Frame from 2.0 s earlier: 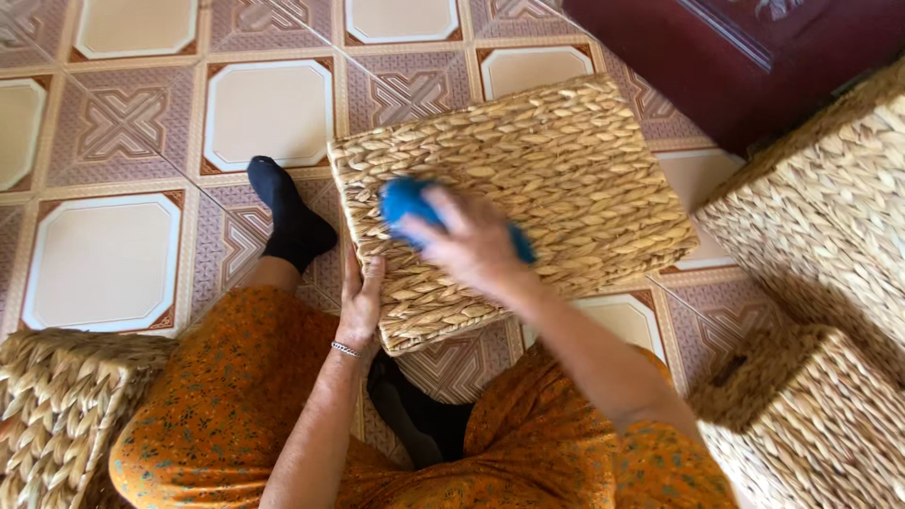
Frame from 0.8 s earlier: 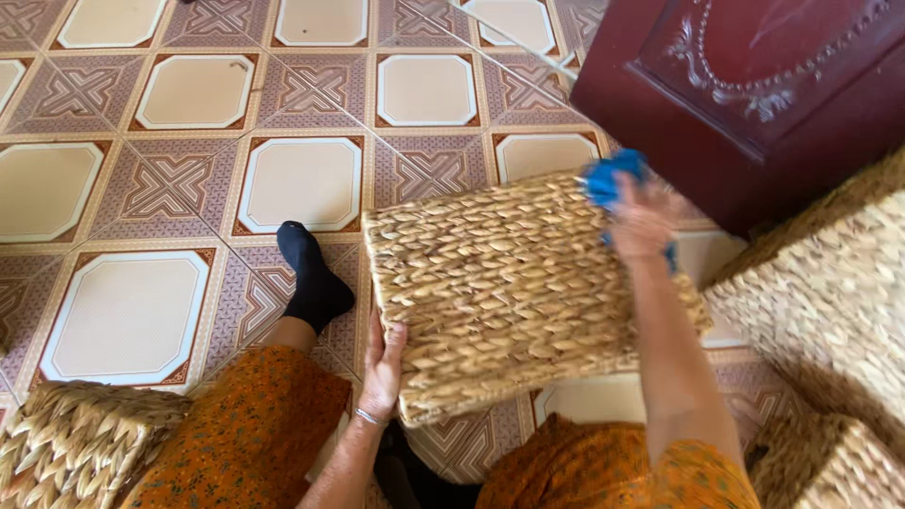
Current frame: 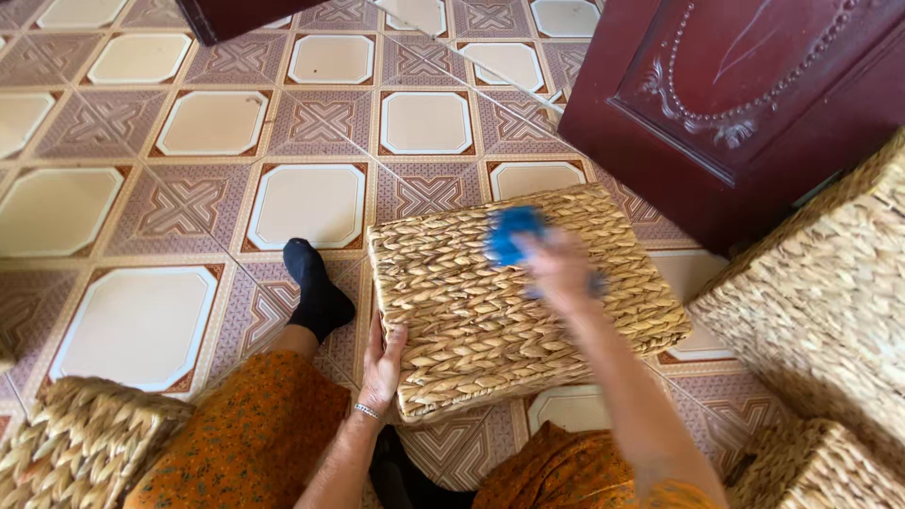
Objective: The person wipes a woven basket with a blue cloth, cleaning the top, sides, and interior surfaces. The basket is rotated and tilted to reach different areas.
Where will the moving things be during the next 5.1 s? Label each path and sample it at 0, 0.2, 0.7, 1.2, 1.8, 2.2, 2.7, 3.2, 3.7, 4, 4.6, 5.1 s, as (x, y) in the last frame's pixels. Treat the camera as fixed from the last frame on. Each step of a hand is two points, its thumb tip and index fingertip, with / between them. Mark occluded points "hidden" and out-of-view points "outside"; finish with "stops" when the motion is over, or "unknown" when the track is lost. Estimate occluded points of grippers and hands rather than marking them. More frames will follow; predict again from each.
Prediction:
blue cloth: (519, 239) (618, 245) (450, 336) (590, 303) (673, 303) (524, 322) (624, 319) (528, 308) (590, 262) (529, 227) (545, 199) (425, 272)
rectangular woven basket: (523, 297) (513, 296) (520, 273) (515, 284) (513, 282) (520, 280) (519, 285) (534, 281) (511, 275) (520, 276) (515, 271) (522, 272)
left hand: (400, 329)/(382, 312) (399, 322)/(383, 301) (392, 317)/(382, 301) (393, 312)/(381, 297) (405, 307)/(389, 291) (395, 310)/(389, 293) (401, 316)/(385, 299) (468, 397)/(399, 331) (468, 397)/(391, 332) (470, 398)/(394, 335) (465, 391)/(393, 327) (456, 397)/(392, 338)
right hand: (518, 253)/(529, 250) (613, 265)/(620, 237) (462, 363)/(455, 349) (574, 321)/(586, 316) (671, 325)/(676, 306) (515, 353)/(527, 337) (637, 335)/(645, 312) (515, 342)/(517, 316) (608, 275)/(609, 257) (505, 235)/(513, 223) (558, 209)/(577, 200) (425, 305)/(429, 293)

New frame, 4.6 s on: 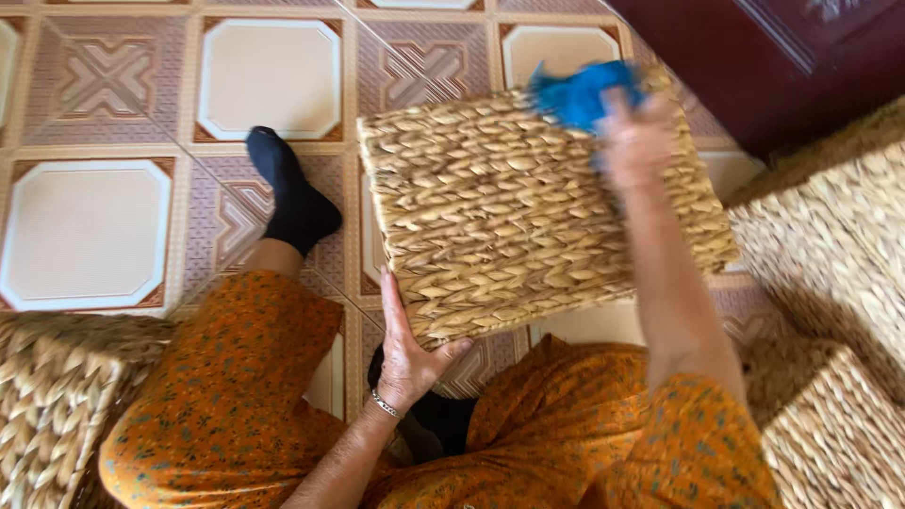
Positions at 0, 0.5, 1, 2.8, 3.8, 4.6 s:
blue cloth: (585, 98) (424, 205) (640, 177) (692, 252) (574, 241) (781, 232)
rectangular woven basket: (540, 205) (549, 205) (538, 206) (541, 222) (549, 221) (553, 218)
left hand: (472, 345)/(385, 275) (461, 349)/(384, 287) (471, 347)/(386, 276) (467, 352)/(398, 278) (466, 349)/(395, 280) (473, 351)/(403, 276)
right hand: (601, 113)/(629, 101) (425, 249)/(429, 232) (647, 207)/(672, 193) (692, 288)/(712, 264) (560, 267)/(583, 235) (807, 237)/(849, 211)

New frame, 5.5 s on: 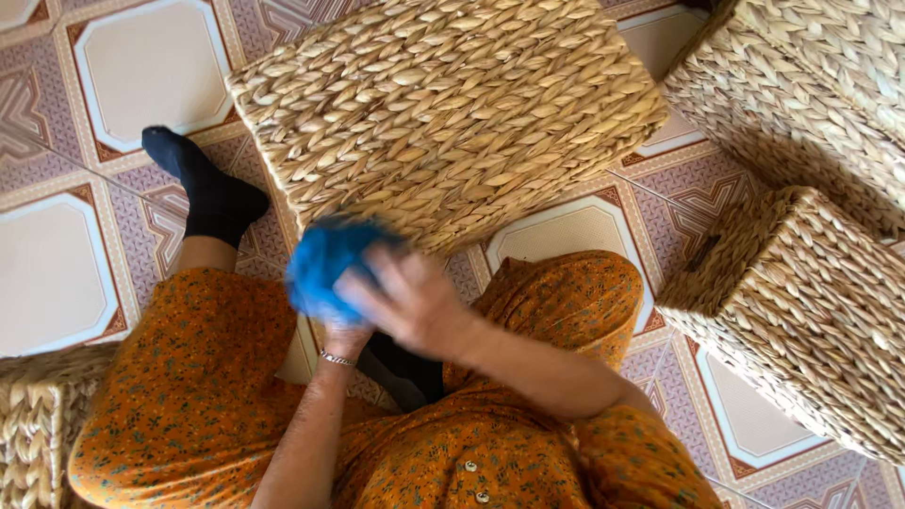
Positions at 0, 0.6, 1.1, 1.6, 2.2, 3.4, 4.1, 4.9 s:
blue cloth: (339, 269) (606, 98) (385, 209) (472, 51) outside (597, 68) (521, 173) (718, 48)
rectangular woven basket: (445, 124) (446, 124) (450, 121) (442, 125) (442, 113) (426, 123) (454, 138) (469, 140)
left hand: (396, 280)/(296, 237) (407, 284)/(308, 232) (402, 282)/(300, 238) (418, 292)/(307, 240) (402, 276)/(300, 225) (409, 286)/(296, 239) (415, 285)/(318, 237) (362, 289)/(325, 249)
right hand: (375, 284)/(354, 271) (605, 132)/(620, 98) (409, 222)/(419, 226) (446, 84)/(461, 40) (479, 16)/outside (600, 111)/(601, 63) (560, 190)/(548, 162) (729, 46)/(750, 11)

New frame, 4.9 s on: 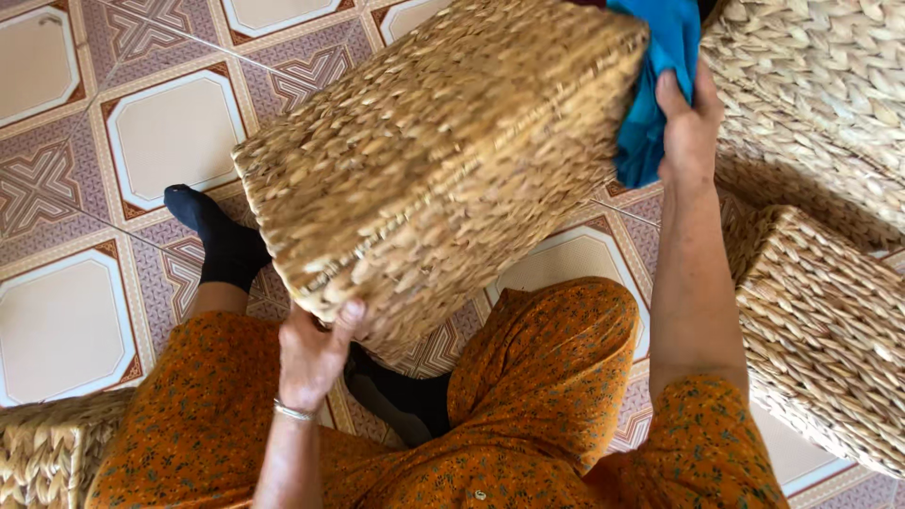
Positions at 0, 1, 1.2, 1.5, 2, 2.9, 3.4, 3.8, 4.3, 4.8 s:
blue cloth: (656, 78) (535, 10) outside (310, 145) (459, 37) (475, 34) (260, 208) (378, 90) (428, 25) (421, 84)
rectangular woven basket: (445, 170) (384, 173) (378, 159) (420, 143) (401, 152) (406, 157) (418, 142) (408, 146) (415, 142) (431, 139)
left hand: (356, 306)/(324, 276) (230, 221)/(195, 209) (294, 285)/(193, 228) (344, 317)/(232, 246) (330, 293)/(234, 250) (341, 284)/(263, 248) (376, 274)/(292, 251) (366, 274)/(289, 243) (374, 271)/(288, 240) (366, 275)/(294, 241)
right hand: (664, 75)/(677, 46) (540, 28)/outside (523, 30)/outside (326, 167)/(313, 126) (492, 76)/(456, 22) (529, 71)/(506, 22) (297, 248)/(278, 233) (428, 95)/(394, 65) (442, 79)/(428, 37) (473, 108)/(447, 74)

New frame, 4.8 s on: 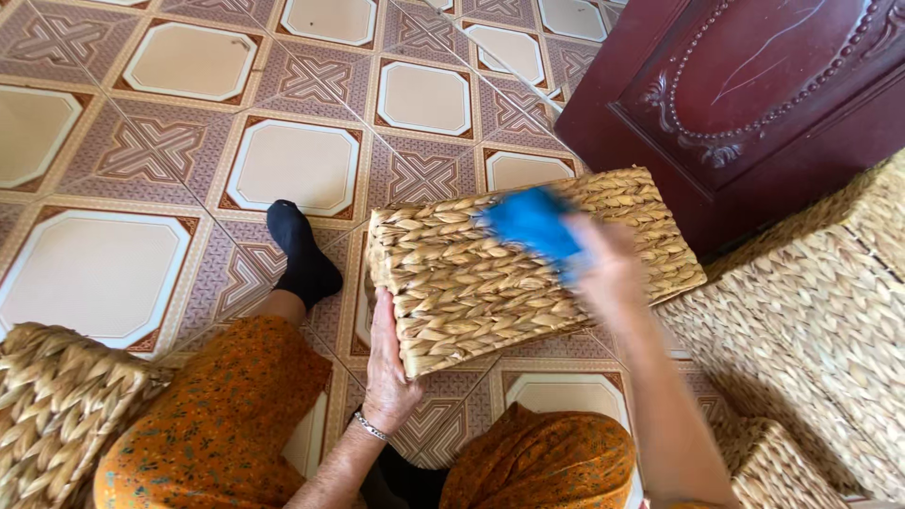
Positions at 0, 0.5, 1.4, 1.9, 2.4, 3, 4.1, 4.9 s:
blue cloth: (537, 226) (538, 192) (570, 177) (501, 221) (465, 229) (639, 204) (586, 177) (514, 231)
rectangular woven basket: (530, 269) (521, 269) (521, 267) (523, 272) (533, 261) (528, 275) (497, 263) (522, 262)
right hand: (570, 260)/(561, 229) (530, 230)/(530, 192) (563, 216)/(562, 182) (538, 229)/(536, 239) (468, 264)/(465, 232) (651, 243)/(655, 211) (614, 224)/(617, 187) (556, 253)/(569, 256)

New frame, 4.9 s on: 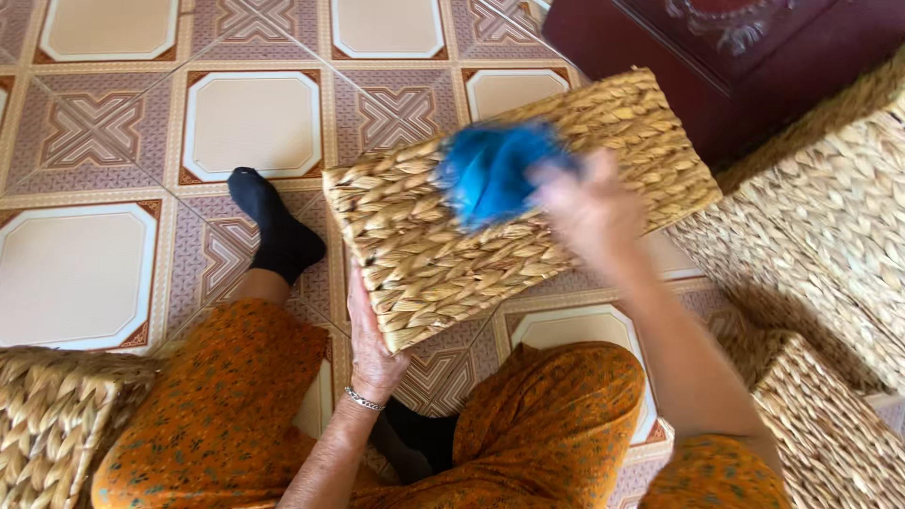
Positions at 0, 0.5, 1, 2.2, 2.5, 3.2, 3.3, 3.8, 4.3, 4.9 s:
blue cloth: (502, 173) (591, 157) (580, 180) (241, 340) (329, 238) (367, 320) (358, 291) (346, 250) (362, 260) (357, 287)
rectangular woven basket: (516, 205) (517, 212) (513, 207) (488, 199) (493, 192) (470, 210) (467, 205) (465, 203) (454, 209) (458, 208)
left hand: (409, 318)/(359, 273) (401, 321)/(363, 271) (404, 317)/(357, 273) (285, 379)/(227, 342) (344, 271)/(312, 231) (347, 301)/(339, 295) (337, 281)/(333, 274) (347, 267)/(332, 253) (370, 277)/(353, 258) (359, 291)/(345, 284)
right hand: (552, 191)/(566, 192) (546, 205)/(557, 199) (623, 201)/(628, 201) (450, 252)/(454, 200) (457, 256)/(456, 209) (459, 242)/(457, 205) (463, 241)/(458, 205) stops

